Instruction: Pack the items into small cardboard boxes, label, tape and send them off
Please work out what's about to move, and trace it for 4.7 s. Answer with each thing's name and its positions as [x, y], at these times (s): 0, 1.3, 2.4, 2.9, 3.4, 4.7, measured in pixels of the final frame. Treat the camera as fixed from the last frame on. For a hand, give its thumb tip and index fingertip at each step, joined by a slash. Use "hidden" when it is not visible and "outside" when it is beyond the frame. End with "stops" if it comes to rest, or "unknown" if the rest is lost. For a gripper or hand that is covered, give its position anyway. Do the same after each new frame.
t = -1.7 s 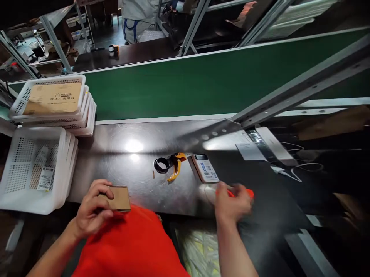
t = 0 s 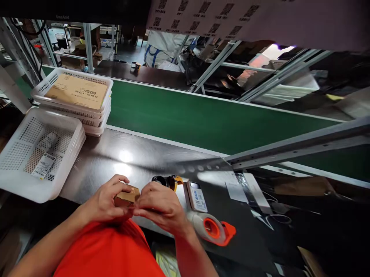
small brown cardboard box: [127, 197] [129, 202] [122, 201] [119, 197] [120, 175] [125, 175]
white shipping label: [44, 165] [44, 165] [44, 165] [44, 165] [47, 161] [121, 196]
left hand: [131, 213]/[134, 194] [123, 211]/[116, 191] [122, 208]/[116, 176] [108, 205]/[110, 187] [50, 166]/[43, 157] [121, 179]/[119, 178]
right hand: [133, 212]/[132, 208] [125, 188]/[122, 183] [116, 204]/[117, 178] unknown

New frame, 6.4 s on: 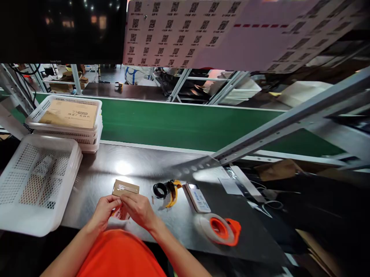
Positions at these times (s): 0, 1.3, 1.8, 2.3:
white shipping label: [120, 215] [128, 207] [134, 197] [128, 194]
left hand: [123, 200]/[121, 201] [116, 197]/[111, 200] [117, 211]/[117, 208] [113, 209]/[116, 209]
right hand: [123, 200]/[119, 199] [151, 200]/[152, 201] [138, 184]/[141, 183] [132, 186]/[130, 178]

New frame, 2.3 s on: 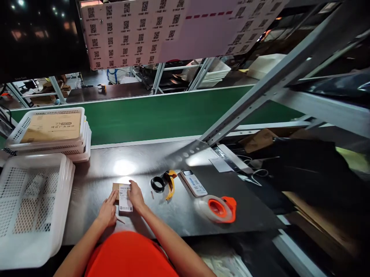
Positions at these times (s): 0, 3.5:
small brown cardboard box: [120, 192] [130, 132]
white shipping label: [125, 198] [131, 130]

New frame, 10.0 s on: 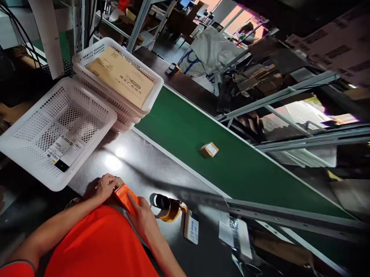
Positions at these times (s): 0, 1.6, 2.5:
orange tape dispenser with clear tape: [128, 202] [121, 193] [140, 213]
left hand: [116, 180]/[117, 186] [111, 191]/[121, 183] [124, 176]/[120, 176]
right hand: [131, 210]/[126, 193] [121, 200]/[122, 190] [138, 223]/[134, 204]

